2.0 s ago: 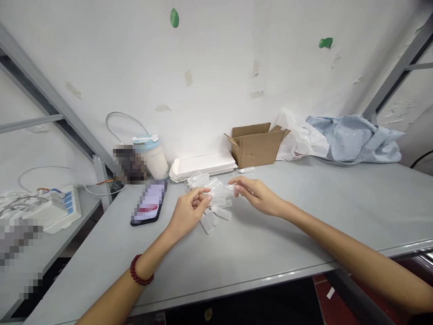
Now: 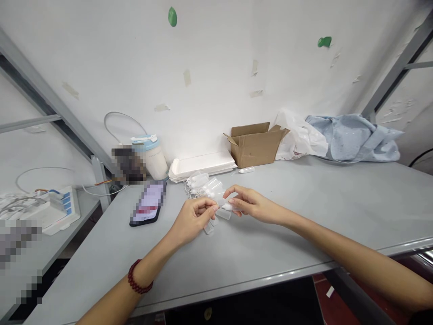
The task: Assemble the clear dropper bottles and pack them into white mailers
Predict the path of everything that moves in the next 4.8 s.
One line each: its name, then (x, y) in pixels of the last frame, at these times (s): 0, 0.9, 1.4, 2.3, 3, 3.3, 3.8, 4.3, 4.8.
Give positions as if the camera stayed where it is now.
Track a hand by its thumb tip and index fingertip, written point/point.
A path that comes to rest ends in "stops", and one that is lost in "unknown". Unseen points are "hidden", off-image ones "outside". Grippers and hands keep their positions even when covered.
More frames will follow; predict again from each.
clear dropper bottle: (246, 170) (246, 170) (246, 170) (246, 171) (234, 176) (234, 179) (232, 182) (228, 188) (228, 189)
left hand: (221, 207)/(220, 213) (223, 210)/(220, 219) (222, 208)/(220, 213) (196, 187)/(197, 197) (202, 189)/(202, 187) (209, 194)/(210, 190) (209, 195)/(212, 196) (211, 196)/(212, 207) (213, 196)/(213, 208)
right hand: (229, 200)/(225, 201) (227, 204)/(223, 204) (227, 199)/(225, 200) (251, 177)/(244, 171) (244, 173)/(238, 173) (241, 175)/(235, 175) (240, 179)/(233, 178) (236, 184)/(230, 184) (237, 185)/(230, 186)

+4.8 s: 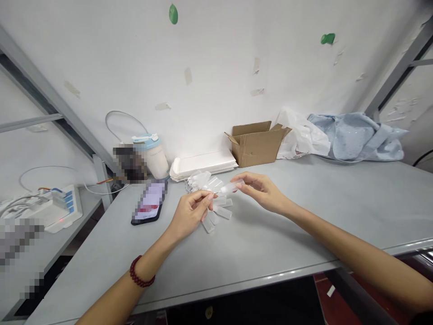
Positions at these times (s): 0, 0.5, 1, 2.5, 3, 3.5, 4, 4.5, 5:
clear dropper bottle: (229, 188) (227, 193) (225, 197) hidden hidden hidden hidden hidden hidden
white padded mailer: (204, 162) (204, 162) (204, 162) (204, 162) (203, 162) (201, 162) (200, 163) (213, 166) (258, 188)
left hand: (214, 195)/(214, 207) (216, 200)/(218, 208) (216, 203)/(218, 211) (199, 186)/(199, 194) (198, 185)/(196, 190) (198, 185)/(198, 191) (189, 175)/(192, 183) (180, 181)/(179, 181) (219, 204)/(218, 209)
right hand: (238, 184)/(231, 185) (235, 190)/(227, 189) (234, 193)/(227, 194) (239, 180)/(236, 181) (230, 161)/(228, 164) (226, 163)/(226, 165) (227, 161)/(224, 164) (245, 179)/(238, 182) (237, 209)/(225, 185)

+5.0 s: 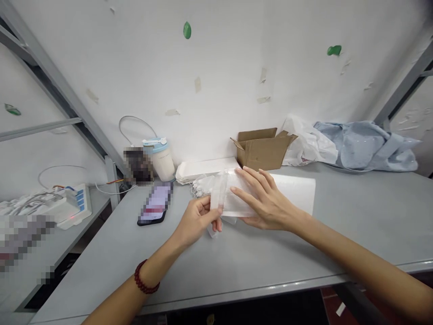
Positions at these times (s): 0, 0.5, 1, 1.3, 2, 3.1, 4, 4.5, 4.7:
white padded mailer: (264, 194) (259, 204) (260, 189) (272, 182) (269, 189) (272, 187) (266, 201) (276, 184) (279, 183)
clear dropper bottle: hidden hidden hidden (208, 185) (219, 189) hidden hidden hidden hidden
left hand: (225, 209)/(223, 214) (229, 208)/(223, 228) (211, 193)/(211, 203) (210, 197)/(207, 191) (208, 192)/(209, 192) (213, 203)/(216, 205) (222, 205)/(226, 208) (209, 197)/(211, 195) (226, 209)/(230, 202)
right hand: (242, 215)/(230, 190) (245, 223)/(229, 198) (253, 199)/(244, 182) (258, 189)/(251, 171) (254, 198)/(243, 182) (255, 194)/(246, 178) (248, 213)/(235, 197) (257, 187)/(250, 172) (258, 184)/(253, 170)

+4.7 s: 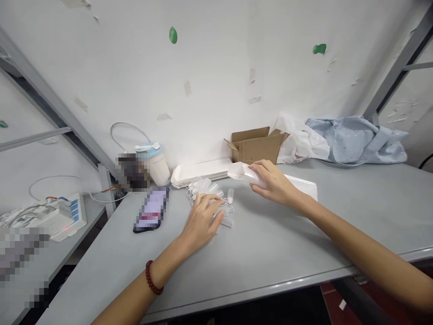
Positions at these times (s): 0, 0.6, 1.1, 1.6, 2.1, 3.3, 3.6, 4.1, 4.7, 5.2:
white padded mailer: (273, 182) (271, 185) (270, 185) (269, 186) (264, 191) (258, 198) (259, 203) (260, 200) (258, 205) (258, 203)
clear dropper bottle: hidden hidden hidden (225, 203) (210, 187) (215, 196) hidden hidden hidden hidden
left hand: (222, 211)/(226, 203) (232, 215)/(232, 210) (224, 215)/(228, 213) (219, 205)/(224, 203) (195, 188)/(198, 184) (211, 198)/(208, 196) (212, 200)/(217, 202) (207, 195)/(216, 195) (221, 202)/(232, 231) (225, 212)/(230, 197)
right hand: (253, 184)/(247, 170) (251, 187)/(244, 174) (250, 188)/(243, 175) (250, 189)/(242, 176) (248, 197)/(237, 182) (243, 207)/(230, 191) (241, 212)/(228, 197) (242, 205)/(230, 191) (239, 217)/(225, 200) (242, 205)/(230, 186)

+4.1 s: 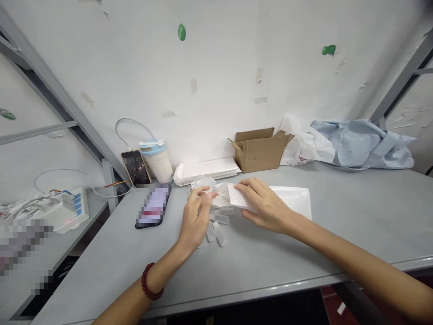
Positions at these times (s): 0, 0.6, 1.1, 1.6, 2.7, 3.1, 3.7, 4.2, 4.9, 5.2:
white padded mailer: (264, 200) (262, 205) (262, 203) (265, 202) (268, 180) stops
white padded mailer: (207, 168) (207, 168) (207, 168) (207, 168) (207, 168) (207, 168) (212, 167) (212, 167) (212, 166) (217, 170)
left hand: (210, 194)/(219, 194) (225, 201)/(235, 231) (229, 211)/(233, 196) (237, 225)/(221, 187) (245, 185)/(248, 182) (233, 175)/(234, 175) (217, 173)/(214, 170) (219, 171)/(216, 171) (215, 164)/(215, 167) (239, 174)/(242, 178)
right hand: (244, 205)/(234, 190) (242, 217)/(228, 199) (244, 205)/(233, 186) (245, 200)/(235, 195) (263, 195)/(257, 181) (259, 191)/(252, 186) (257, 194)/(253, 187) (256, 194)/(253, 186) (251, 187)/(248, 177) (252, 182)/(247, 175)

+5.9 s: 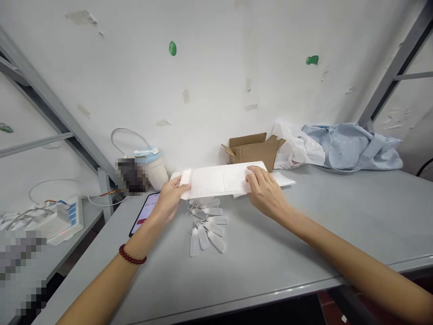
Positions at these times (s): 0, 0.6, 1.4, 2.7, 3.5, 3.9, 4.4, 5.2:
white padded mailer: (223, 180) (245, 205) (254, 197) (251, 203) stops
clear dropper bottle: (203, 237) (203, 237) (200, 234) (209, 206) hidden hidden hidden hidden
clear dropper bottle: (194, 242) (194, 242) (194, 242) (194, 242) (194, 217) (212, 204) hidden hidden
clear dropper bottle: (217, 242) (217, 242) (217, 242) (217, 242) (217, 242) (217, 242) (217, 242) (209, 212)
left hand: (194, 184)/(193, 176) (215, 204)/(211, 217) (193, 223)/(192, 227) (197, 212)/(197, 212) (187, 200)/(184, 205) (206, 204)/(206, 205) (210, 210)/(208, 213) (207, 219)/(199, 227)
right hand: (253, 183)/(246, 180) (234, 221)/(223, 196) (242, 206)/(232, 191) (239, 211)/(228, 197) stops

